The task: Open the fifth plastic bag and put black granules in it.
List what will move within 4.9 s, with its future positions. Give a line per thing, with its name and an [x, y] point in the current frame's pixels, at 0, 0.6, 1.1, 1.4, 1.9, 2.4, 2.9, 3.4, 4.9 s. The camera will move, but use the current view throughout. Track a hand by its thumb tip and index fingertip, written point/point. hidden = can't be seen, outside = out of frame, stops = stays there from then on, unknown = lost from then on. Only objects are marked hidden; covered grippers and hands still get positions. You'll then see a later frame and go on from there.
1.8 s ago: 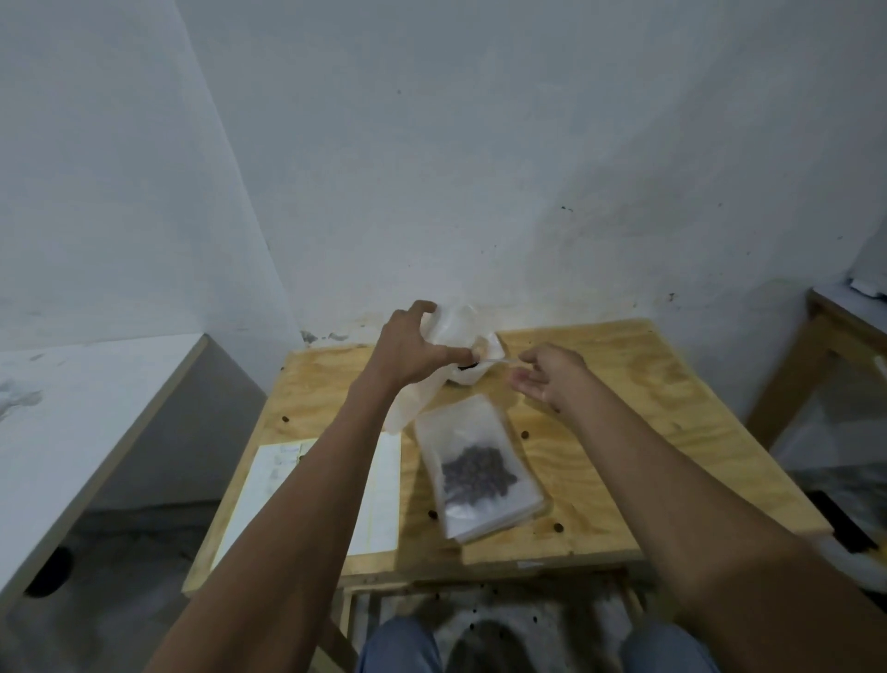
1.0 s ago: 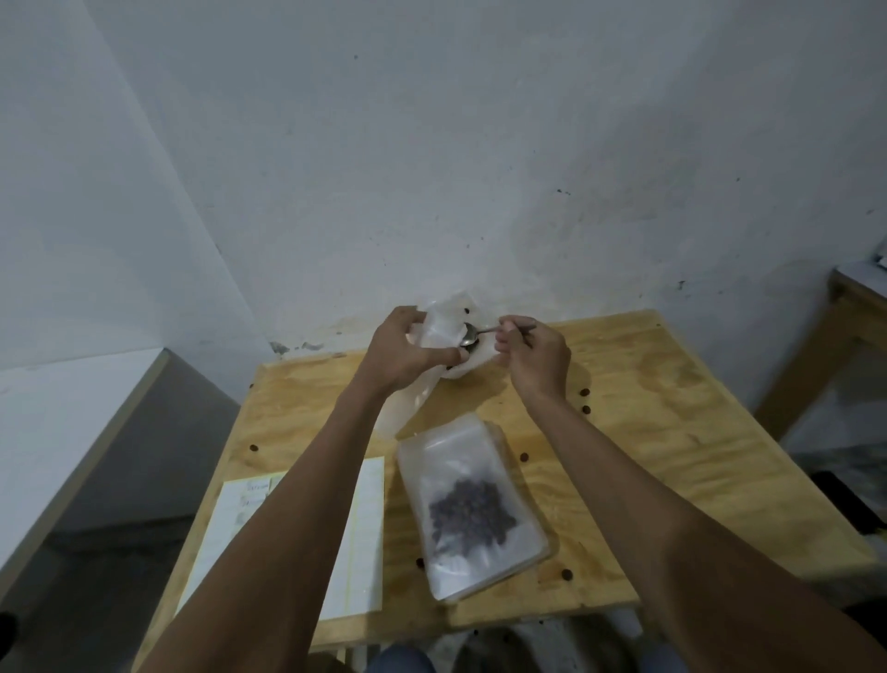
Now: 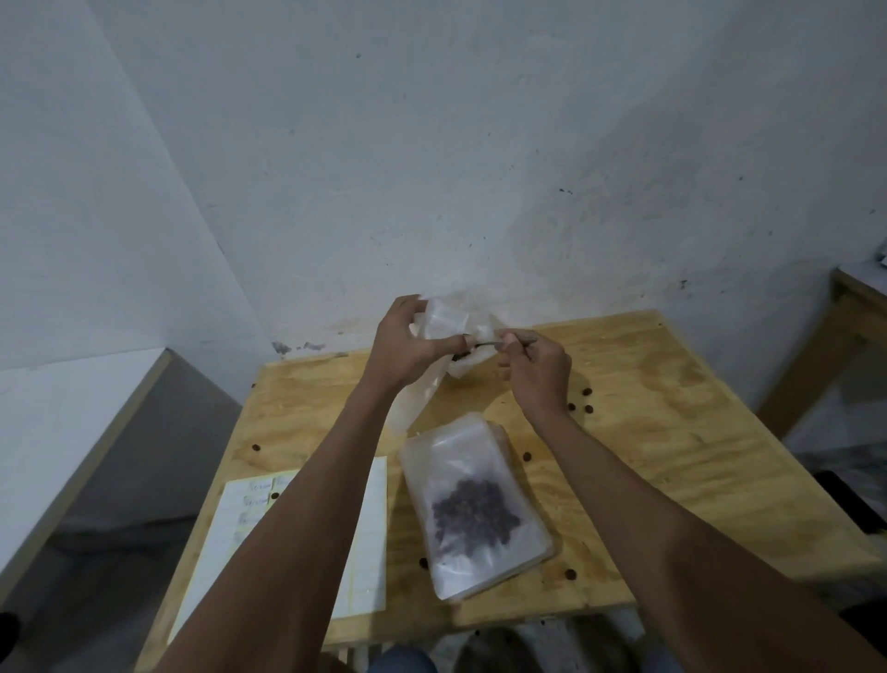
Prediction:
metal spoon: [491, 343] [509, 358] [511, 329] [496, 335] [494, 353] [518, 339] [516, 313] [501, 347] [527, 320]
clear pouch with a small portion of black granules: [423, 372] [425, 379] [424, 393] [428, 393] [425, 372] [432, 379] stops
left hand: [472, 338]/[437, 305] [473, 354]/[437, 317] [471, 387]/[429, 329] [472, 380]/[431, 328] [470, 342]/[443, 314] [480, 368]/[448, 318] [481, 376]/[444, 329] [473, 351]/[444, 317] [473, 376]/[440, 320]
right hand: [512, 338]/[501, 336] [527, 360]/[517, 356] [545, 331]/[533, 328] [522, 321]/[509, 327] [511, 348]/[502, 347] [545, 344]/[532, 341] [555, 310]/[539, 309] [518, 342]/[508, 336] [565, 323]/[550, 321]

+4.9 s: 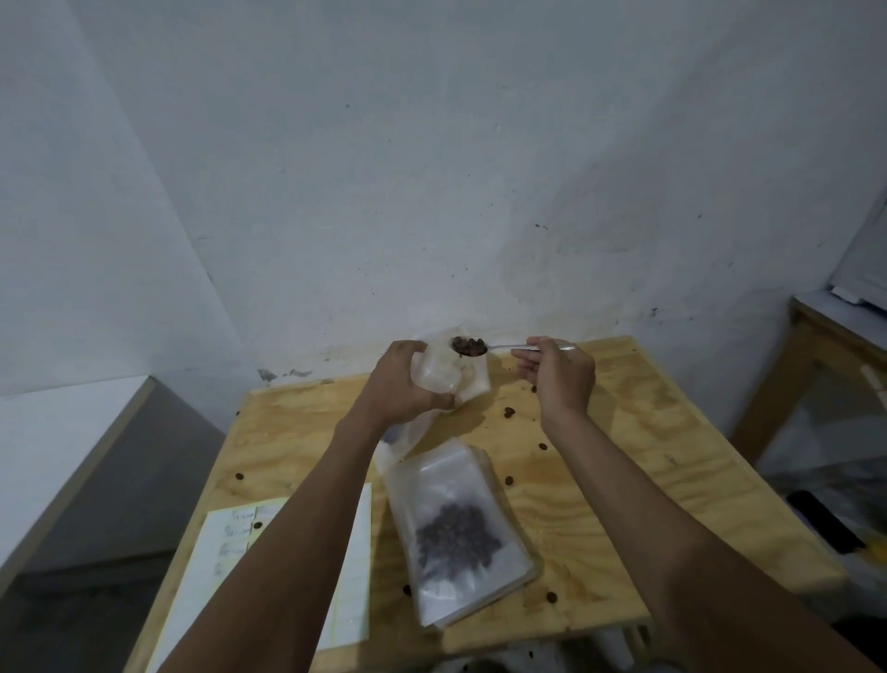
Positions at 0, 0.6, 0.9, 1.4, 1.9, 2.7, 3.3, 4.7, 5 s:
metal spoon: [507, 347] [479, 351] [475, 357] [485, 341] [483, 352] [490, 376] [500, 371] [480, 379] [494, 384]
clear pouch with a small portion of black granules: [416, 409] [419, 413] [423, 415] [424, 411] [417, 406] [431, 383] [432, 379] [422, 384] [417, 375]
left hand: [456, 401]/[425, 347] [464, 397]/[430, 352] [466, 396]/[439, 352] [467, 391]/[436, 345] [460, 382]/[426, 337] [489, 366]/[464, 330] [482, 374]/[461, 318] [457, 354]/[438, 343] [471, 342]/[448, 343]
right hand: [543, 349]/[529, 347] [494, 355]/[485, 340] [490, 364]/[480, 350] [506, 342]/[495, 334] [501, 350]/[491, 342] [511, 377]/[496, 377] [527, 381]/[514, 375] [499, 368]/[485, 372] [520, 380]/[504, 383]

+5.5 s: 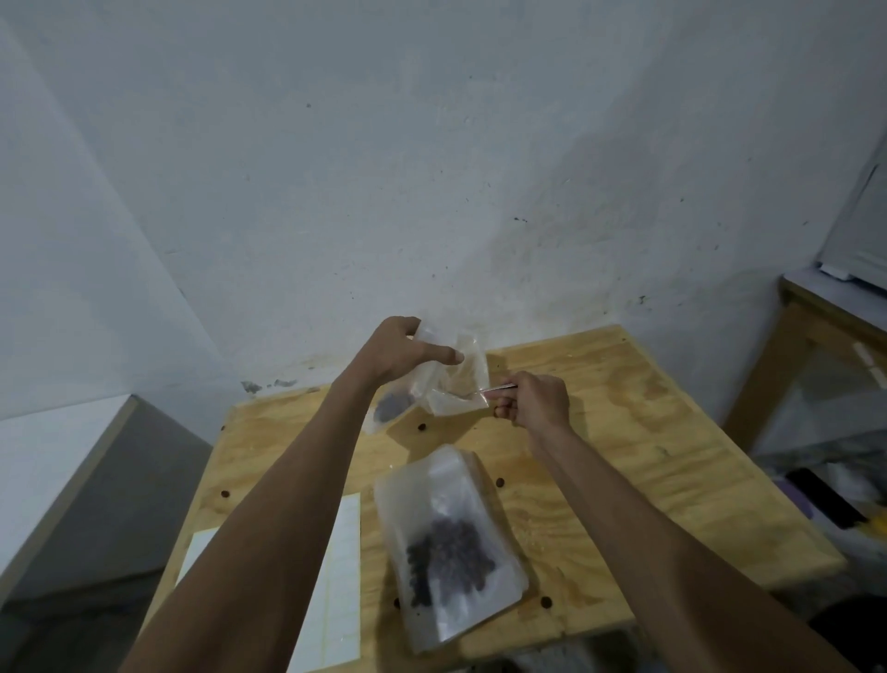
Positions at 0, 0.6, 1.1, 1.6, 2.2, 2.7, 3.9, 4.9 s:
metal spoon: [492, 390] [495, 368] [459, 354] [522, 357] [505, 392] [520, 415] stops
clear pouch with a small portion of black granules: [402, 384] [398, 410] [402, 416] [388, 402] [394, 388] [413, 367] [436, 408] [376, 426]
left hand: [458, 357]/[442, 349] [436, 386]/[417, 351] [448, 392]/[420, 345] [420, 362]/[402, 365] [424, 350]/[383, 315] [454, 326]/[375, 259] [407, 345]/[385, 341] [242, 401]/[256, 400]
right hand: [513, 388]/[500, 388] [533, 366]/[514, 364] [501, 327]/[482, 339] [556, 352]/[542, 353] [528, 400]/[519, 395] [436, 305]/[449, 293] [441, 328]/[445, 314] [380, 341]/[373, 342]

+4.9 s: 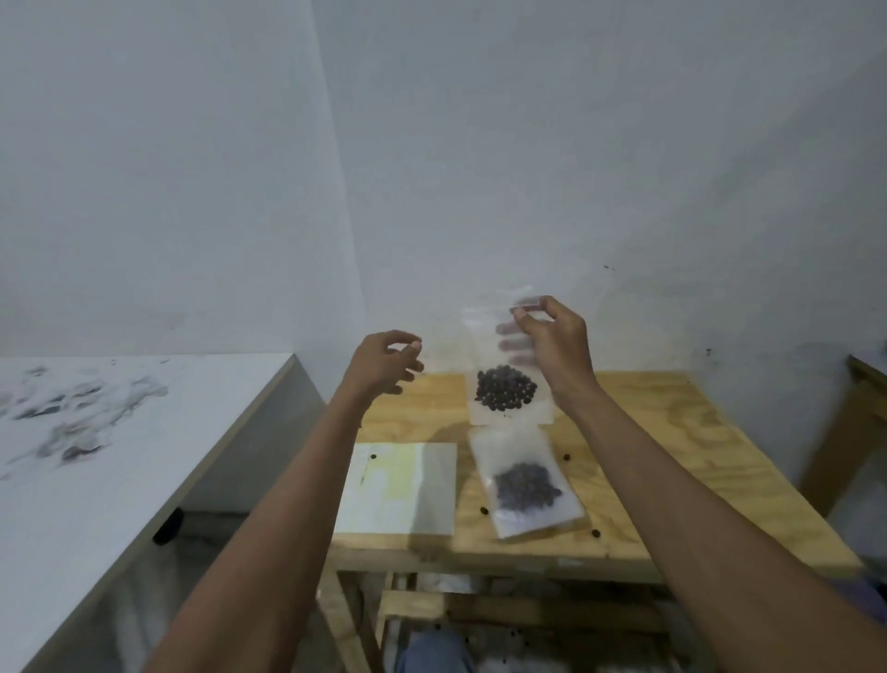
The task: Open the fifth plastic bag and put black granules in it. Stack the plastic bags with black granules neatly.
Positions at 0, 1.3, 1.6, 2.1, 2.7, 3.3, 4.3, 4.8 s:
clear pouch with a small portion of black granules: [504, 364] [473, 376] [472, 378] [496, 371] [499, 373] [473, 382] [377, 394] [383, 404]
small white sticker label: hidden [364, 451] [389, 364] [487, 336] [495, 341] [472, 347] [381, 371] [382, 379]
left hand: [418, 340]/[422, 344] [347, 445]/[346, 452] [380, 368]/[381, 374] [475, 331]/[474, 337] [486, 340]/[481, 336] [458, 354]/[465, 344] [365, 389]/[361, 386] [402, 386]/[398, 387]
right hand: [518, 310]/[513, 311] [497, 332]/[488, 339] [497, 335]/[488, 340] [515, 323]/[511, 328] [496, 326]/[522, 316] [486, 344]/[494, 320] [394, 396]/[401, 379] [415, 373]/[415, 369]

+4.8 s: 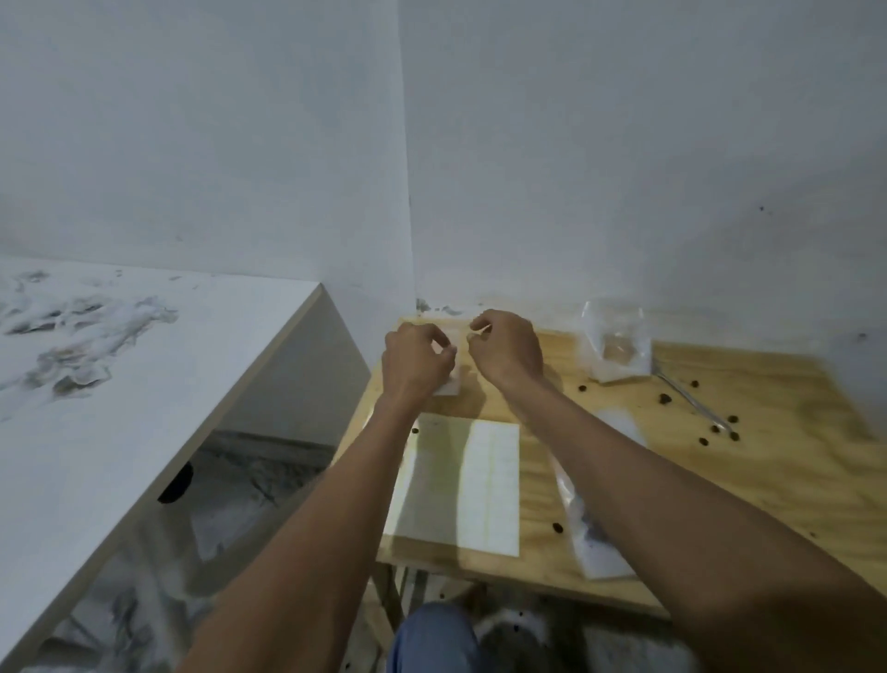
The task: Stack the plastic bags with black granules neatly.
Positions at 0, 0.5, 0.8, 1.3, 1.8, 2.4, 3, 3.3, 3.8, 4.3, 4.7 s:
clear pouch of black granules: [599, 497] [610, 485] [605, 477] [601, 436] [507, 396] [498, 408] [508, 417] [511, 418] [457, 375] [427, 365] [430, 369]
small white sticker label: hidden hidden hidden hidden [385, 421] [410, 403] [502, 388] [506, 389] [451, 350] [428, 348] [427, 347]
left hand: [455, 346]/[448, 346] [612, 464]/[569, 453] [602, 468]/[580, 466] [573, 420]/[560, 421] [380, 430]/[376, 412] [397, 403]/[381, 384] [500, 384]/[483, 372] [493, 394]/[499, 381] [435, 371]/[426, 347] [412, 354]/[407, 350] [437, 350]/[431, 348]
right hand: [473, 332]/[472, 326] [617, 453]/[641, 460] [625, 466]/[643, 470] [614, 415]/[613, 408] [532, 383]/[524, 363] [511, 386]/[508, 373] [508, 384]/[520, 373] [508, 384]/[522, 373] [476, 377]/[475, 349] [440, 366]/[450, 363] [465, 343]/[470, 337]

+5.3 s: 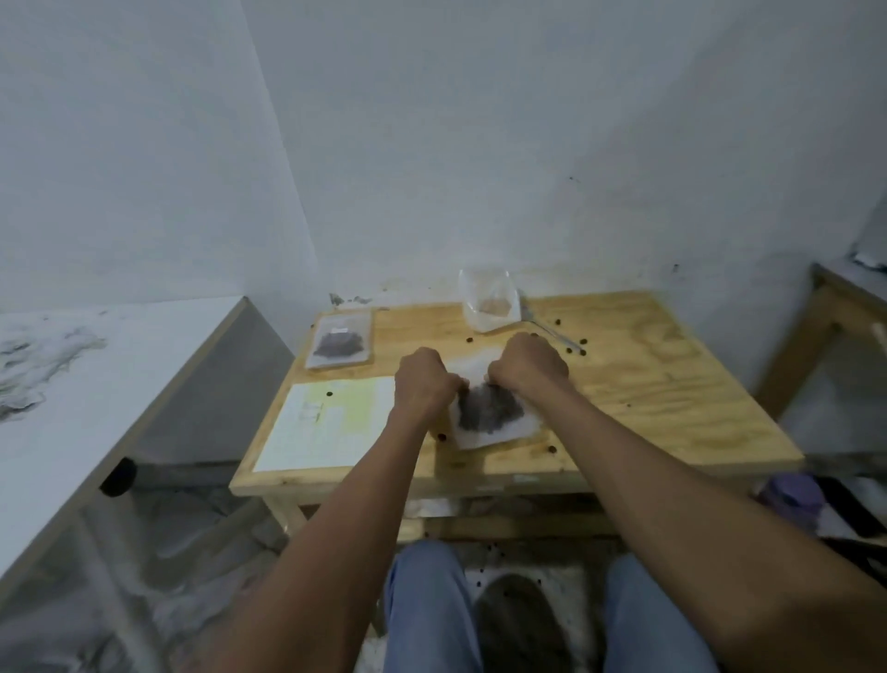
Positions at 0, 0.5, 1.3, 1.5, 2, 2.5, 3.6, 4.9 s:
clear pouch of black granules: [488, 400] [471, 362] [386, 363] [390, 364] [402, 355] [408, 356] [334, 329] [329, 341]
clear pouch of black granules: hidden [488, 402] [488, 402] [488, 402] [488, 402] [488, 402] [488, 402] [451, 355]
small white sticker label: hidden hidden [293, 387] [295, 386] [388, 332] [398, 332] [326, 316] [330, 329]
left hand: [469, 380]/[444, 383] [444, 344]/[421, 345] [307, 402]/[285, 385] [298, 399]/[284, 382] [386, 338]/[367, 322] [389, 340]/[397, 330] [321, 329]/[314, 327] [416, 337]/[398, 339]
right hand: [496, 370]/[510, 371] [480, 343]/[483, 335] [389, 346]/[387, 332] [392, 348]/[391, 333] [397, 327]/[403, 322] [417, 336]/[407, 324] [351, 327]/[350, 314] [460, 336]/[454, 324]

